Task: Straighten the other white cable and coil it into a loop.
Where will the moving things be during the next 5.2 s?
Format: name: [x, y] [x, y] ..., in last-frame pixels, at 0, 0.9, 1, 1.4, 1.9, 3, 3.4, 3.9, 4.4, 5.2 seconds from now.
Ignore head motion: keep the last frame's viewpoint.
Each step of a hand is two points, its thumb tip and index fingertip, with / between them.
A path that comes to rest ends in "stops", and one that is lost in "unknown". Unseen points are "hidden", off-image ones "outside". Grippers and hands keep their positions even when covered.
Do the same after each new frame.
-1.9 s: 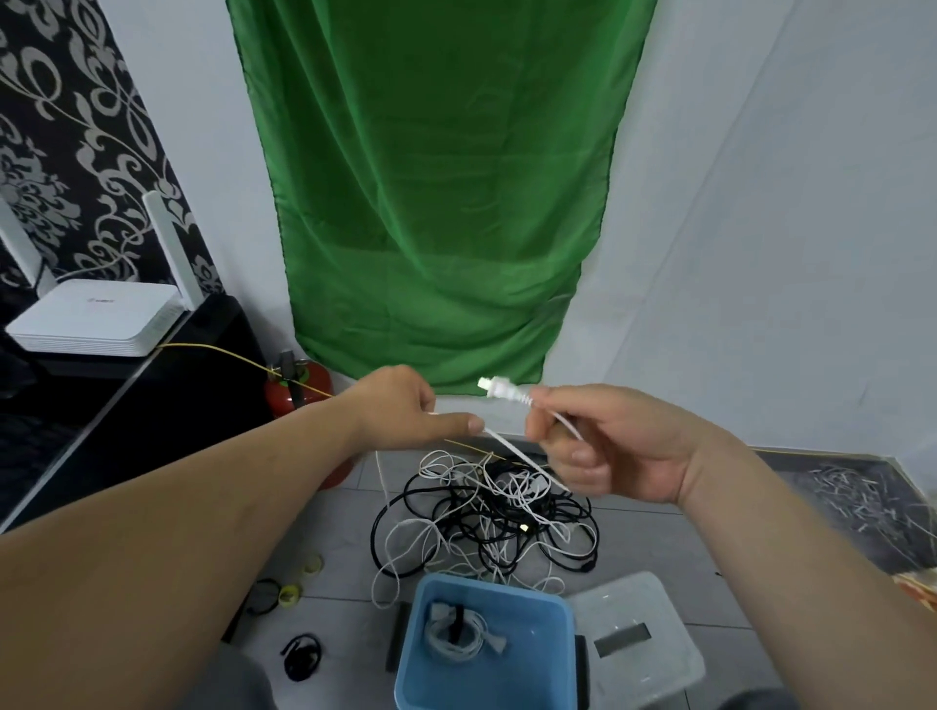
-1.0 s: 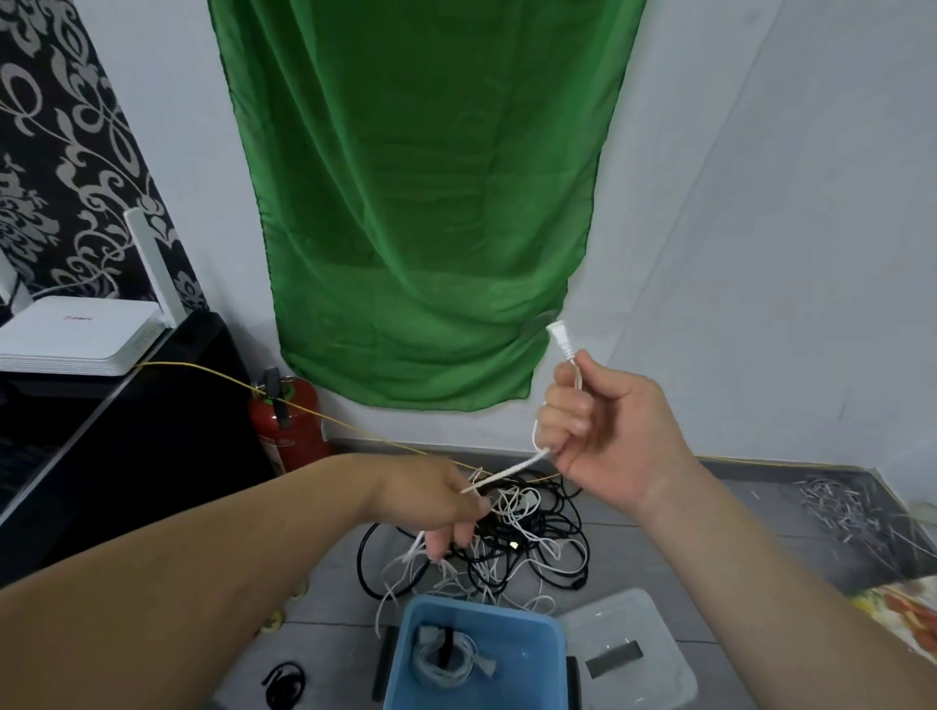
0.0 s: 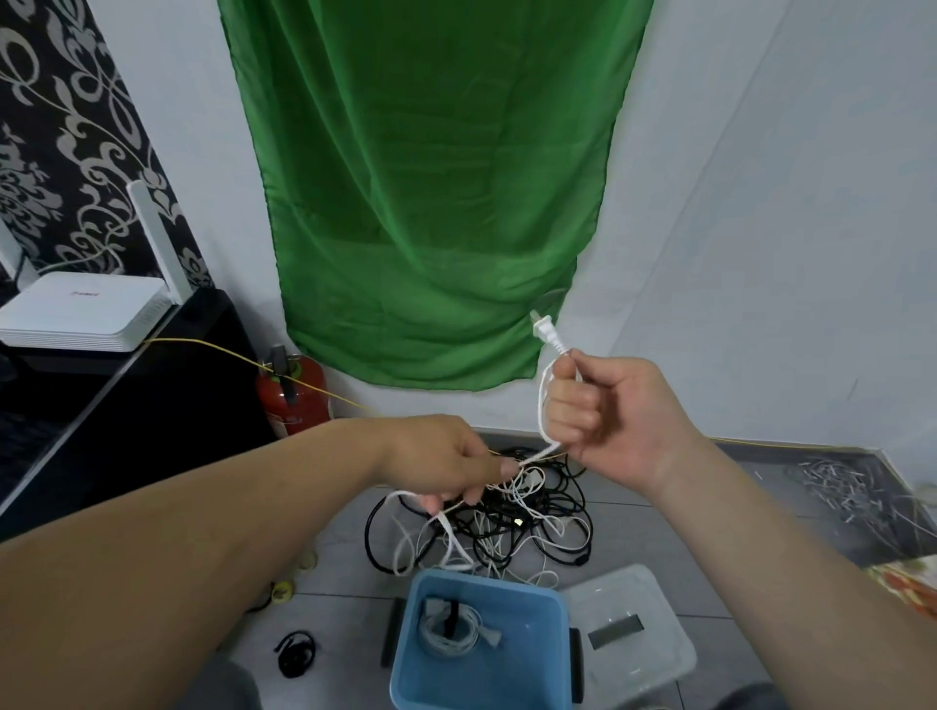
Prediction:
long white power cable with two-prong plug: [545, 436] [550, 415] [564, 399] [556, 407] [551, 431] [563, 439] [550, 409] [557, 470] [556, 398] [548, 465]
left hand: [519, 466]/[474, 496] [531, 436]/[516, 449] [515, 451]/[500, 467] [443, 444]/[452, 468] [455, 443]/[483, 454] [507, 388]/[470, 411] [534, 448]/[531, 479] [479, 388]/[444, 394] [538, 457]/[549, 485] [477, 345]/[437, 377]
right hand: [561, 361]/[563, 370] [559, 365]/[537, 374] [580, 355]/[563, 360] [578, 354]/[587, 360] [563, 369]/[572, 388] [557, 400]/[530, 425] [581, 345]/[574, 351] [524, 434]/[519, 472] [570, 352]/[533, 361] [516, 429]/[519, 473]

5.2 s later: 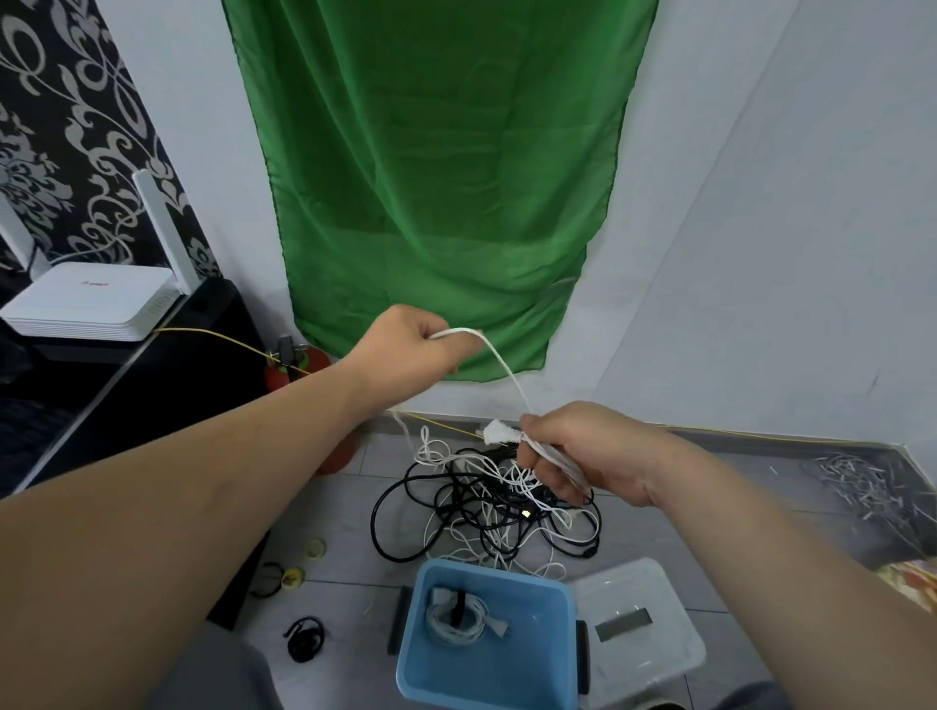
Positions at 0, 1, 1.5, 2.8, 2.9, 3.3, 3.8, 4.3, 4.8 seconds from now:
long white power cable with two-prong plug: [553, 457] [539, 452] [548, 409] [558, 386] [568, 384] [561, 398] [551, 472] [560, 404] [586, 389]
left hand: [482, 334]/[441, 367] [467, 425]/[443, 425] [535, 431]/[531, 458] [539, 417]/[527, 440] [544, 437]/[538, 454] [498, 449]/[463, 466] [494, 387]/[447, 405] [554, 433]/[532, 446] [465, 421]/[477, 431]
right hand: [522, 420]/[524, 465] [518, 442]/[545, 467] [543, 363]/[513, 391] [572, 345]/[535, 360] [587, 339]/[551, 346] [590, 340]/[594, 358] [528, 437]/[528, 485] [559, 358]/[534, 373] [629, 327]/[630, 334]

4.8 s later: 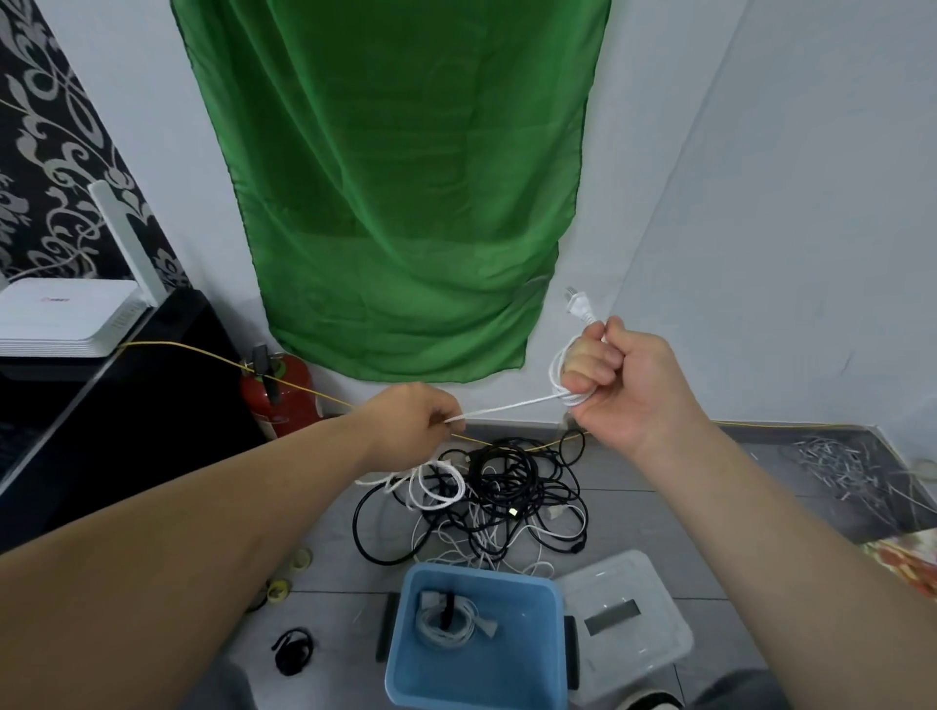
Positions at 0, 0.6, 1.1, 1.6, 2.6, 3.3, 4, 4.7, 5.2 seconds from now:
long white power cable with two-prong plug: [559, 386] [445, 441] [537, 389] [556, 431] [553, 416] [502, 458] [489, 406] [558, 379] [607, 403]
left hand: [442, 424]/[455, 433] [385, 403]/[399, 375] [560, 447]/[543, 420] [440, 446]/[429, 454] [511, 404]/[482, 430] [527, 403]/[479, 435] [364, 362]/[367, 373] [550, 431]/[543, 398] [442, 442]/[445, 456]
right hand: [599, 323]/[598, 330] [597, 345]/[590, 359] [585, 314]/[577, 327] [563, 368]/[581, 392] [543, 360]/[524, 388] [617, 343]/[597, 353] [688, 371]/[667, 382] [616, 316]/[588, 321] [640, 329]/[626, 350]

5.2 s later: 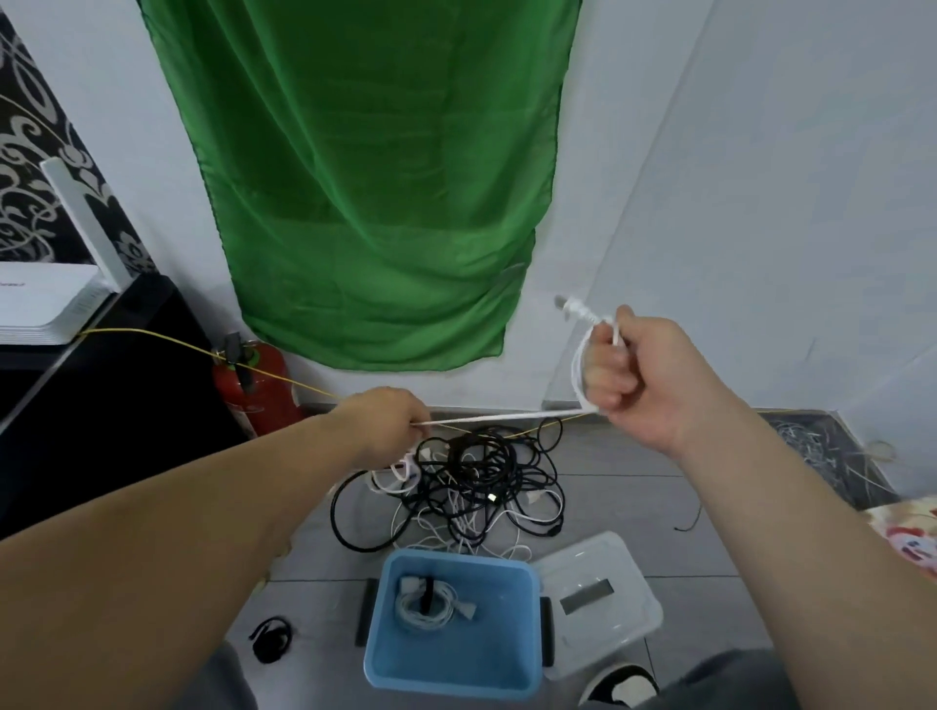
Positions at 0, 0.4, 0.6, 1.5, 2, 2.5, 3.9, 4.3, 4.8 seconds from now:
long white power cable with two-prong plug: [580, 388] [469, 454] [501, 418] [557, 408] [545, 417] [522, 397] [515, 390] [566, 406] [536, 409]
left hand: [418, 428]/[422, 443] [485, 405]/[470, 423] [482, 424]/[514, 396] [393, 380]/[376, 375] [472, 398]/[472, 413] [505, 431]/[513, 396] [486, 427]/[509, 372] [449, 393]/[433, 440] [535, 395]/[518, 356]
right hand: [612, 315]/[598, 336] [477, 366]/[497, 406] [490, 369]/[514, 374] [572, 371]/[580, 364] [570, 362]/[577, 351] [555, 353]/[571, 337] [530, 353]/[566, 324] [607, 358]/[634, 348] [566, 314]/[573, 326]

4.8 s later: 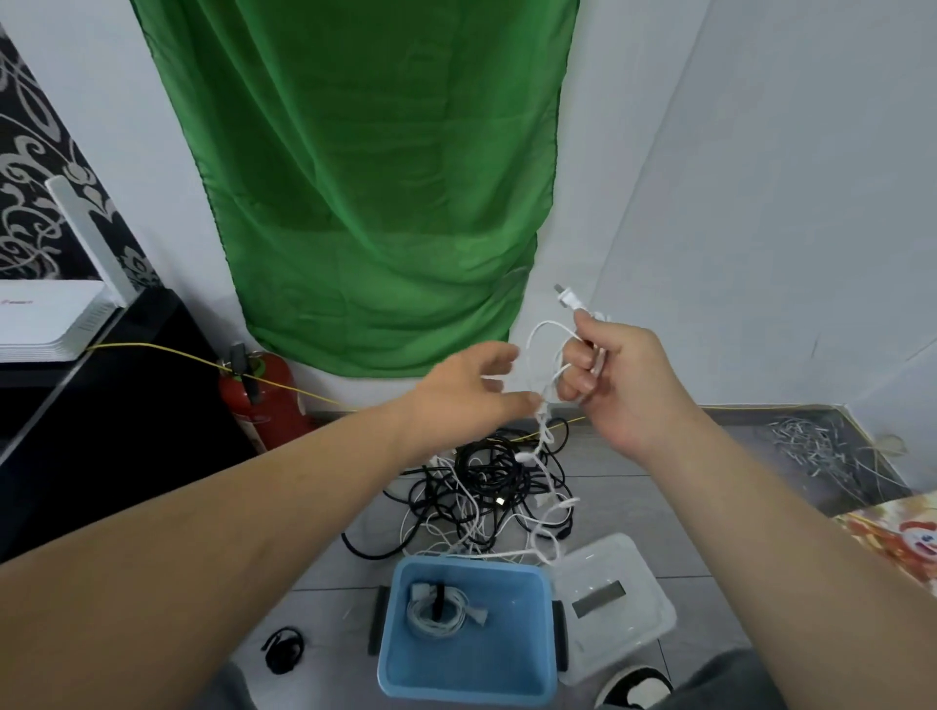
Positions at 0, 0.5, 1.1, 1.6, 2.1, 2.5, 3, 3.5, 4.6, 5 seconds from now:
long white power cable with two-prong plug: [545, 413] [573, 382] [562, 370] [534, 414] [528, 415] [543, 391] [538, 458] [536, 365] [488, 422] [539, 361]
left hand: [543, 399]/[525, 360] [485, 398]/[489, 398] [542, 371]/[546, 426] [416, 363]/[433, 376] [475, 324]/[488, 345] [524, 422]/[527, 459] [475, 411]/[435, 414] [504, 387]/[510, 417] [470, 384]/[432, 406] [485, 426]/[457, 456]
right hand: [572, 317]/[579, 330] [631, 333]/[627, 347] [558, 313]/[549, 343] [546, 351]/[544, 392] [519, 360]/[496, 393] [562, 326]/[536, 336] [508, 435]/[522, 478] [569, 326]/[522, 326] [487, 365]/[465, 400] [559, 328]/[534, 315]

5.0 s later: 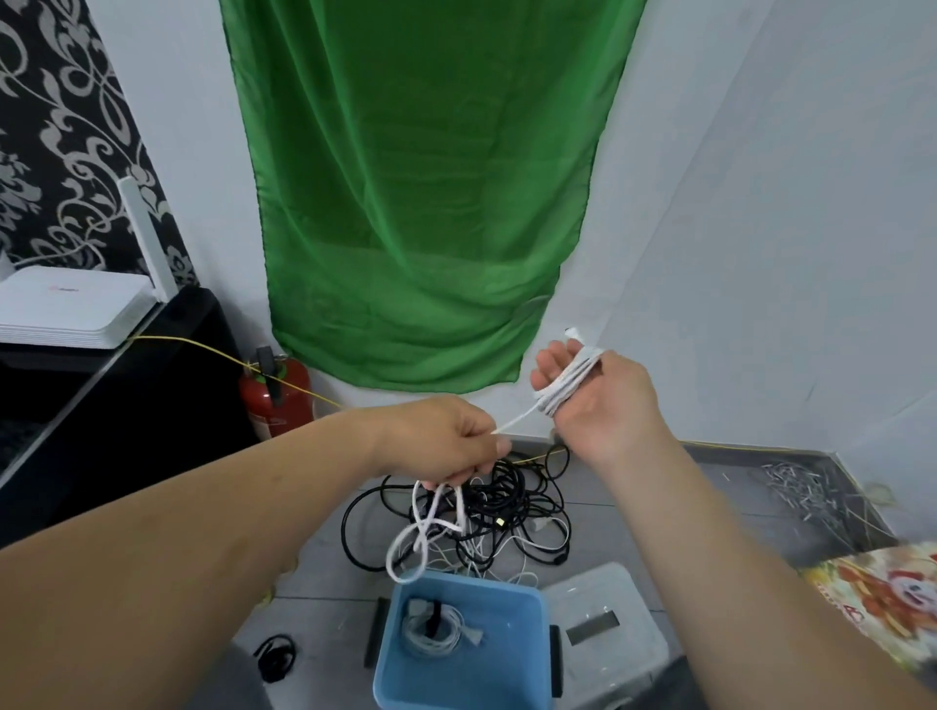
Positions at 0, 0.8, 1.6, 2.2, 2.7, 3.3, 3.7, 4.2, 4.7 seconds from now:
long white power cable with two-prong plug: [565, 384] [541, 438] [608, 414] [569, 398] [565, 402] [543, 440] [559, 402] [550, 487] [554, 405]
left hand: [512, 440]/[482, 468] [497, 415]/[489, 424] [468, 420]/[445, 455] [563, 434]/[554, 416] [529, 474]/[509, 518] [528, 399]/[513, 422] [532, 463]/[532, 495] [455, 411]/[438, 421] [529, 451]/[527, 483]
right hand: [584, 355]/[562, 341] [539, 390]/[520, 435] [622, 391]/[620, 381] [587, 341]/[574, 345] [590, 340]/[587, 350] [530, 396]/[510, 434] [579, 350]/[535, 368] [511, 452]/[528, 510] [579, 358]/[530, 368]

